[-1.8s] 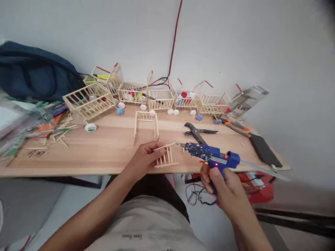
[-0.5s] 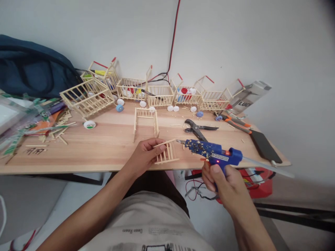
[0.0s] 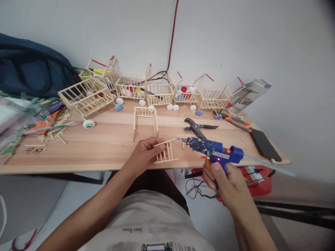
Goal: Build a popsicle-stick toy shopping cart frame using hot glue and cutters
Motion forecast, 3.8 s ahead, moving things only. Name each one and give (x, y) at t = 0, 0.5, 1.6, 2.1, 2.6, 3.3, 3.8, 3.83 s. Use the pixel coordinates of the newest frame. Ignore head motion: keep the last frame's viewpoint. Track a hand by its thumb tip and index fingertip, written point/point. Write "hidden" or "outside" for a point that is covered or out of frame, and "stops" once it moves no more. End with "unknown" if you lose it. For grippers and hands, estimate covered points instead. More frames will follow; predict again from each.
blue hot glue gun: (217, 152) (217, 153) (220, 152) (219, 153) (219, 153) (237, 156) (233, 156) (232, 156)
small ladder-like wooden stick panel: (166, 151) (166, 151) (166, 151) (167, 151) (167, 151) (167, 141) stops
left hand: (167, 147)/(166, 146) (166, 147)/(167, 146) (167, 146)/(166, 145) (167, 147)/(166, 146) (167, 147)/(166, 146) (166, 141)/(166, 140) (163, 140)/(163, 137) (163, 140)/(163, 137)
right hand: (212, 164)/(213, 180) (210, 165)/(213, 182) (215, 162)/(206, 172) (214, 165)/(215, 182) (214, 165)/(214, 182) (236, 164)/(216, 172) (228, 165)/(216, 179) (228, 165)/(217, 179)

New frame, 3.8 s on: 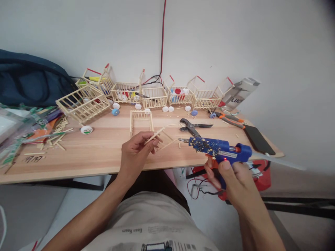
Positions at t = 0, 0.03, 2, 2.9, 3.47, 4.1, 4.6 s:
right hand: (218, 160)/(209, 174) (218, 159)/(210, 175) (216, 163)/(221, 180) (217, 160)/(218, 177) (218, 161)/(220, 178) (218, 161)/(220, 178) (216, 164)/(222, 182)

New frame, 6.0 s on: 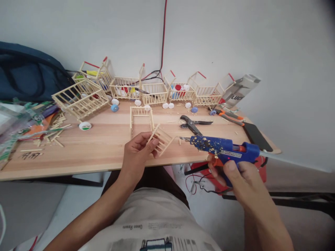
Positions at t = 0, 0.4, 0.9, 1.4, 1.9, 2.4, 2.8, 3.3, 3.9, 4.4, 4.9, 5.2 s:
blue hot glue gun: (228, 150) (219, 147) (238, 141) (233, 134) (233, 130) (220, 150) (246, 119) (226, 136) (225, 139) stops
small ladder-like wooden stick panel: (161, 140) (163, 140) (161, 131) (157, 131) (160, 130) (159, 124) (140, 120) (134, 134) (137, 136) (141, 133) stops
left hand: (159, 140)/(159, 139) (159, 140)/(158, 139) (158, 132)/(158, 130) (154, 133)/(153, 130) (154, 134)/(152, 129) (157, 130)/(154, 126) (138, 126)/(133, 119) (131, 137)/(130, 133) (132, 139)/(136, 135) (133, 139)/(141, 133) stops
right hand: (221, 161)/(212, 172) (206, 155)/(207, 144) (222, 155)/(209, 149) (220, 147)/(211, 143) (234, 138)/(214, 144) (217, 163)/(203, 157) (238, 132)/(242, 118) (227, 141)/(227, 136) (180, 129)/(177, 125) (159, 127)/(156, 124) (156, 129)/(153, 130) (156, 128)/(152, 128)

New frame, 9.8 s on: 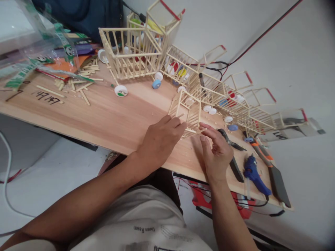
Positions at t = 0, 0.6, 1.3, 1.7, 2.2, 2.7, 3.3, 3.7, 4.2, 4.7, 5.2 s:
left hand: (179, 133)/(182, 130) (180, 132)/(181, 130) (180, 132)/(183, 130) (181, 131)/(183, 131) (180, 131)/(183, 130) (180, 130)/(184, 129) (180, 130)/(185, 127) (178, 130)/(187, 125) stops
right hand: (202, 137)/(200, 131) (202, 138)/(200, 130) (202, 138)/(200, 130) (202, 138)/(200, 130) (202, 136)/(201, 132) (202, 136)/(201, 133) (197, 133)/(199, 121) (195, 133)/(196, 124) (198, 133)/(198, 123) (199, 133)/(199, 123) (200, 132)/(198, 127)

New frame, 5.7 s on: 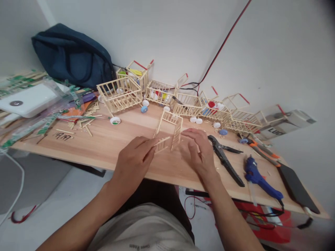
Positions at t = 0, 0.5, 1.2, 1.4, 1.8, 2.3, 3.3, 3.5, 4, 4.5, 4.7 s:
small ladder-like wooden stick panel: (162, 145) (163, 156) (184, 155) (188, 153) (218, 155) (227, 160) (169, 139) (164, 139) (161, 137) stops
left hand: (153, 147)/(160, 142) (160, 166)/(161, 160) (145, 130)/(151, 125) (154, 132)/(162, 127) (152, 129)/(157, 125) (179, 154)/(184, 152) (160, 128)/(160, 132) (160, 125)/(159, 129) stops
right hand: (191, 142)/(183, 135) (164, 172)/(163, 160) (190, 161)/(189, 160) (198, 161)/(196, 160) (226, 159)/(224, 158) (238, 166)/(234, 162) (180, 139)/(179, 139) (174, 137)/(173, 137) stops

